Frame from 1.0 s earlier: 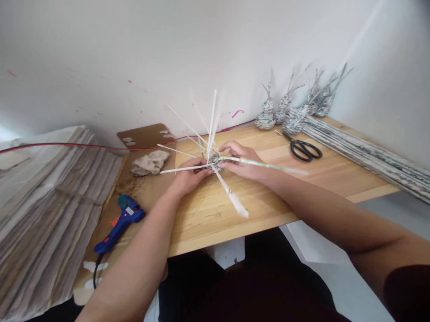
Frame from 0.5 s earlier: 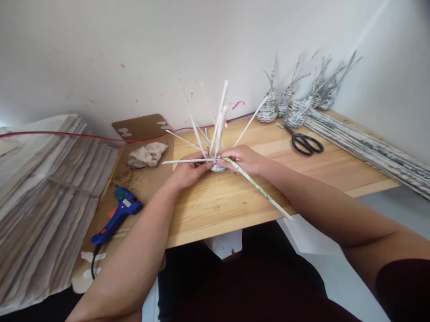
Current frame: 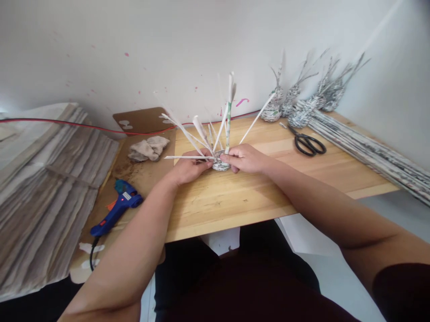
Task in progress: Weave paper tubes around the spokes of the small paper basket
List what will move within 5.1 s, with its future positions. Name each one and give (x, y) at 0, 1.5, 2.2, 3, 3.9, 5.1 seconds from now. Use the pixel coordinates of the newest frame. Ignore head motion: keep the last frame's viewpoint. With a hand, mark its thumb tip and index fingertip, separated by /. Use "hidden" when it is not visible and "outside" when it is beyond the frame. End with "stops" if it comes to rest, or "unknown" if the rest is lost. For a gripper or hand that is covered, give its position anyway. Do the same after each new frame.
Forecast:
small woven paper basket with spokes: (220, 162) (220, 158) (221, 159) (228, 149) (223, 164) (222, 161)
left hand: (213, 164)/(214, 163) (217, 166)/(211, 153) (214, 161)/(213, 154) (201, 146)/(197, 130) (217, 165)/(214, 163) (224, 162)/(216, 163)
right hand: (219, 158)/(232, 169) (221, 166)/(224, 164) (223, 166)/(228, 165) (234, 143)/(238, 154) (226, 166)/(228, 166) (220, 160)/(223, 158)

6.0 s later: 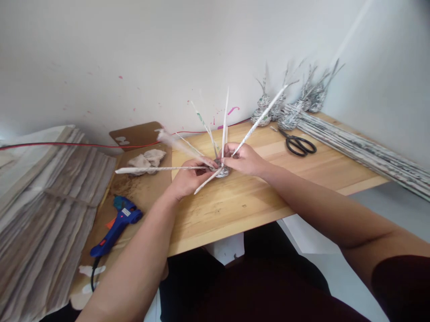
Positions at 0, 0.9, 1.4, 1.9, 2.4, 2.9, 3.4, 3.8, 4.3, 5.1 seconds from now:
left hand: (221, 175)/(217, 169) (213, 162)/(211, 163) (209, 160)/(206, 160) (206, 154)/(208, 158) (205, 172)/(205, 164) (209, 170)/(204, 168) (218, 167)/(213, 166) (215, 163)/(211, 162) (215, 163)/(210, 164) (218, 169)/(212, 170)
right hand: (220, 162)/(220, 160) (219, 157)/(221, 151) (220, 158)/(219, 155) (219, 162)/(219, 160) (221, 168)/(215, 165) (220, 165)/(216, 162) (216, 163)/(222, 165) (215, 159)/(222, 164) (215, 157)/(223, 163) (219, 159)/(218, 156)

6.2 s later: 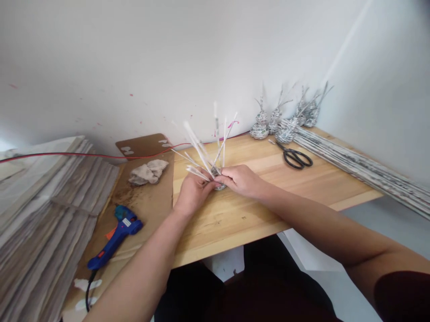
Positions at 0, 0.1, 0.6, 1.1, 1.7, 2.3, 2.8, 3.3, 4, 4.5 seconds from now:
small woven paper basket with spokes: (218, 180) (216, 177) (220, 179) (221, 180) (220, 178) (218, 178) (217, 169) (216, 173) (217, 180) (216, 177)
left hand: (217, 182)/(218, 185) (216, 182)/(218, 183) (220, 184)/(222, 182) (221, 184)/(223, 183) (215, 183)/(218, 176) (210, 180)/(219, 176) (174, 156)/(186, 164) (208, 174)/(213, 161) (216, 177)/(213, 180) (207, 171)/(204, 165)
right hand: (216, 180)/(221, 185) (216, 182)/(219, 185) (219, 175)/(220, 182) (219, 171)/(222, 180) (226, 158)/(231, 161) (216, 185)/(220, 176) (218, 162)/(229, 170) (217, 167)/(226, 173) (215, 173)/(223, 178) (217, 169)/(223, 176)

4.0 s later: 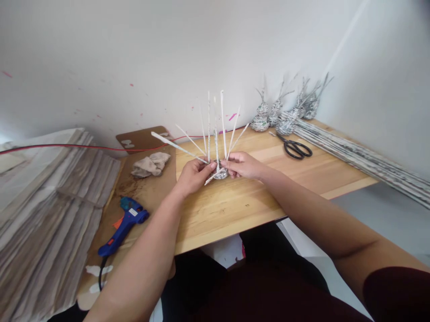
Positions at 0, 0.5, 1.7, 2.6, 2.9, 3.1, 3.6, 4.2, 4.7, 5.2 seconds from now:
left hand: (220, 166)/(216, 169) (210, 160)/(207, 155) (215, 164)/(216, 167) (216, 163)/(216, 165) (217, 163)/(215, 164) (217, 163)/(214, 165) (212, 157)/(210, 159) (209, 160)/(209, 163) (215, 161)/(213, 167) (212, 155)/(202, 167)
right hand: (218, 163)/(226, 168) (219, 160)/(226, 166) (221, 162)/(224, 166) (222, 162)/(220, 160) (219, 169)/(218, 161) (215, 180)/(219, 167) (220, 163)/(223, 166) (220, 163)/(225, 166) (218, 168)/(221, 167) (215, 165)/(217, 166)

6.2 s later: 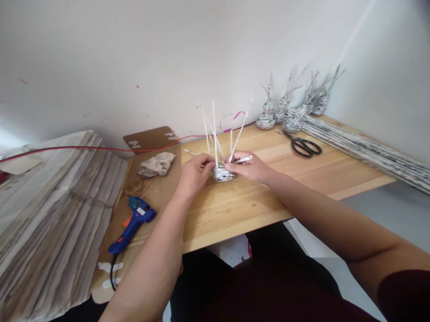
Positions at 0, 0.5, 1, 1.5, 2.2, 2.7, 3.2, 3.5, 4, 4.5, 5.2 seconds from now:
left hand: (214, 163)/(217, 165) (220, 174)/(223, 170) (223, 169)/(220, 174) (224, 171)/(218, 176) (217, 166)/(214, 167) (217, 164)/(216, 166) (218, 169)/(217, 172) (219, 170)/(218, 173) (220, 171)/(220, 174) (221, 172)/(220, 174) (216, 169)/(216, 169)
right hand: (224, 167)/(229, 168) (224, 168)/(232, 168) (224, 175)/(231, 171) (226, 172)/(233, 173) (235, 151)/(233, 148) (235, 162)/(228, 161) (232, 153)/(234, 162) (229, 160)/(235, 158) (230, 169)/(226, 161) (229, 159)/(228, 157) (234, 169)/(227, 165)

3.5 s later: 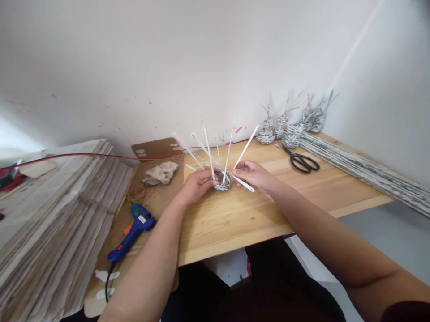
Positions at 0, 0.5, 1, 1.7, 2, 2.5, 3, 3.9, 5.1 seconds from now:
left hand: (219, 182)/(218, 184) (220, 183)/(220, 186) (221, 184)/(220, 186) (216, 181)/(217, 181) (211, 176)/(214, 179) (214, 176)/(217, 179) (214, 174)/(208, 171) (220, 178)/(220, 180) (217, 179)/(218, 181)
right hand: (229, 173)/(235, 171) (230, 181)/(226, 173) (229, 171)/(228, 170) (233, 181)/(227, 177) (233, 177)/(221, 176) (225, 184)/(224, 182) (226, 187)/(225, 189) (228, 182)/(224, 178) (232, 177)/(227, 176)

